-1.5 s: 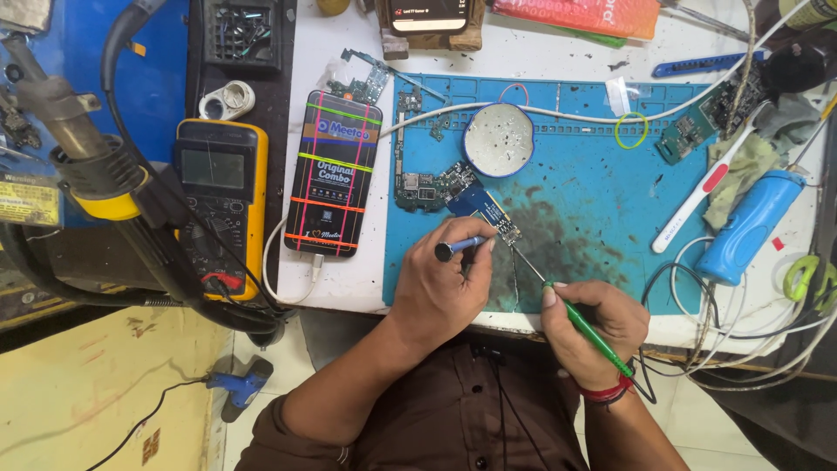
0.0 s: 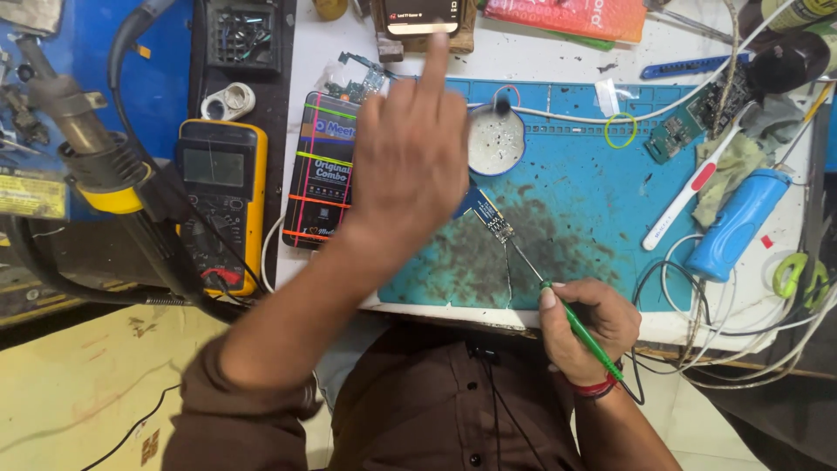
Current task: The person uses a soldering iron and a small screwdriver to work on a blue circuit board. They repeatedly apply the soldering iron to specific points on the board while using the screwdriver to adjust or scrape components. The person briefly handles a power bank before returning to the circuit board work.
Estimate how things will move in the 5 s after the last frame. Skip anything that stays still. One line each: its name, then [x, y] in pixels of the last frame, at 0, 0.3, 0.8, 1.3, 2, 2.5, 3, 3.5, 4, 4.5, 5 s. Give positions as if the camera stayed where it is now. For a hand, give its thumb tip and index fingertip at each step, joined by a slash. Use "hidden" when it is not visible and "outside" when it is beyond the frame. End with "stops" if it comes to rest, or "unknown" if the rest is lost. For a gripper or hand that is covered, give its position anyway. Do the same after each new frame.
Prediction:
green soldering iron: [573, 321] [572, 321] [574, 324] [574, 321] [572, 317] [572, 320] [567, 320] [566, 320] [568, 317] [568, 320] [590, 310]
small blue screwdriver: [481, 107] [467, 37] [480, 92] [449, 229] [467, 243] [469, 246] [466, 245] [466, 245] [467, 244] [469, 246] [471, 255]
left hand: [455, 123]/[440, 121] [437, 60]/[433, 53] [457, 102]/[442, 101] [478, 228]/[485, 203] [499, 244]/[498, 229] [498, 244]/[497, 230] [497, 242]/[495, 230] [496, 243]/[494, 230] [497, 246]/[494, 233] [497, 244]/[496, 233] [500, 250]/[501, 235]
right hand: [551, 291]/[560, 289] [552, 292]/[561, 292] [551, 293]/[562, 293] [552, 290]/[561, 292] [549, 289]/[558, 287] [546, 288]/[556, 289] [543, 291]/[553, 289] [542, 291]/[551, 289] [543, 288]/[554, 288] [541, 288]/[551, 286] [560, 282]/[572, 273]

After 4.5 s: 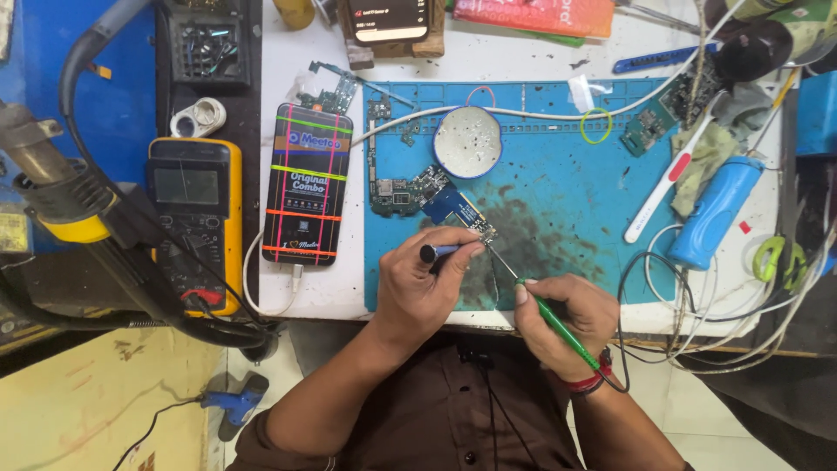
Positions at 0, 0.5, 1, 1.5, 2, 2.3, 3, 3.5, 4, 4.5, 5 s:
green soldering iron: [551, 318] [572, 307] [568, 304] [567, 304] [568, 304] [569, 306] [567, 309] [505, 272] [491, 291] [506, 302] [547, 289]
small blue screwdriver: [447, 250] [450, 260] [454, 256] [453, 256] [454, 256] [454, 257] [451, 259] [398, 313] [354, 342] [358, 336] [424, 210]
blue circuit board: [449, 204] [449, 204] [449, 204] [449, 204] [449, 204] [449, 204] [449, 204] [449, 207] [442, 221] [464, 231] [497, 200]
left hand: [475, 247]/[473, 236] [478, 253]/[478, 237] [482, 253]/[483, 239] [481, 252]/[482, 237] [483, 251]/[483, 239] [484, 252]/[482, 238] [482, 254]/[482, 241] [432, 294]/[430, 283] [392, 319]/[383, 307] [402, 318]/[394, 298] [426, 215]/[378, 164]
right hand: [523, 287]/[532, 285] [542, 280]/[552, 270] [539, 278]/[550, 275] [538, 279]/[549, 277] [540, 279]/[550, 276] [541, 281]/[551, 278] [540, 283]/[549, 281] [485, 264]/[487, 235] [462, 276]/[470, 260] [478, 290]/[479, 272] [508, 267]/[526, 246]

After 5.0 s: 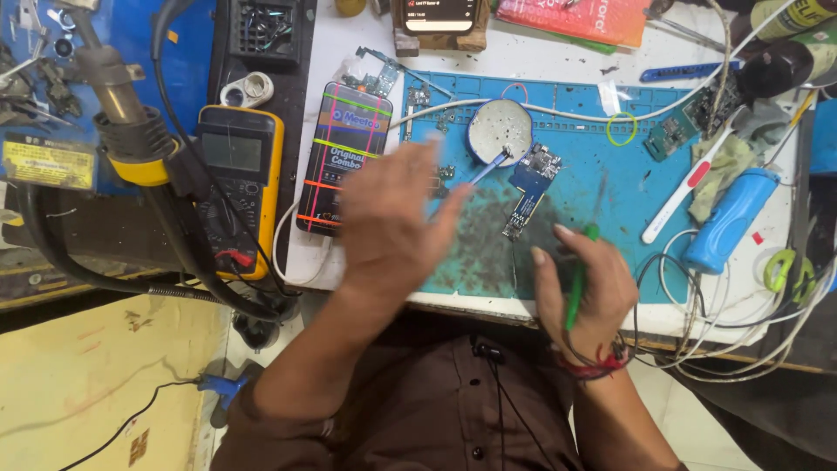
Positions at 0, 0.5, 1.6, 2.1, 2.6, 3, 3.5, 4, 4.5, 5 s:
green soldering iron: [579, 275] [598, 279] [597, 275] [597, 274] [597, 275] [602, 287] [638, 264] [515, 330] [481, 371] [523, 322]
phone wrapped in rubber bands: [341, 157] [365, 158] [433, 263] [437, 264] [439, 260] [446, 253] [467, 262] [400, 229] [238, 216] [464, 247]
white charging cable: [455, 103] [455, 103] [443, 115] [445, 115] [445, 115] [449, 114] [455, 121] [443, 124] [447, 125] [452, 130]
left hand: [470, 190]/[433, 134] [381, 163]/[352, 143] [322, 241]/[465, 203] [330, 237]/[473, 205] [333, 230]/[474, 202] [347, 217]/[478, 201] [377, 213]/[497, 219] [284, 221]/[399, 171] [86, 245]/[171, 183] [373, 184]/[497, 196]
right hand: [541, 252]/[562, 231] [558, 258]/[580, 243] [562, 254]/[580, 239] [561, 255]/[580, 240] [560, 256]/[581, 240] [539, 274]/[586, 248] [551, 250]/[657, 235] [471, 309]/[500, 304] [450, 381]/[469, 353] [457, 345]/[512, 301]

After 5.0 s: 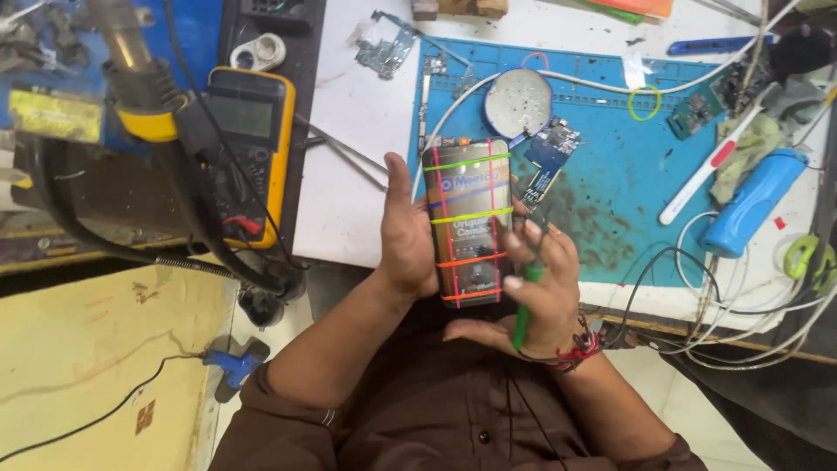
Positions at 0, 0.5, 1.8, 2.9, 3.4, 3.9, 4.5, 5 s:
green soldering iron: [527, 298] [655, 283] [623, 267] [607, 280] [589, 286] stops
blue circuit board: [548, 160] [548, 160] [548, 160] [554, 163] [562, 174] stops
phone wrapped in rubber bands: [468, 224] [554, 183] hidden hidden hidden hidden hidden hidden
left hand: [379, 154]/[504, 170] [468, 170]/[571, 163] outside [520, 220]/[519, 190] stops
right hand: [459, 322]/[517, 276] [602, 271]/[667, 239] [593, 240]/[600, 243] [580, 253]/[591, 248] [562, 260]/[573, 256] stops

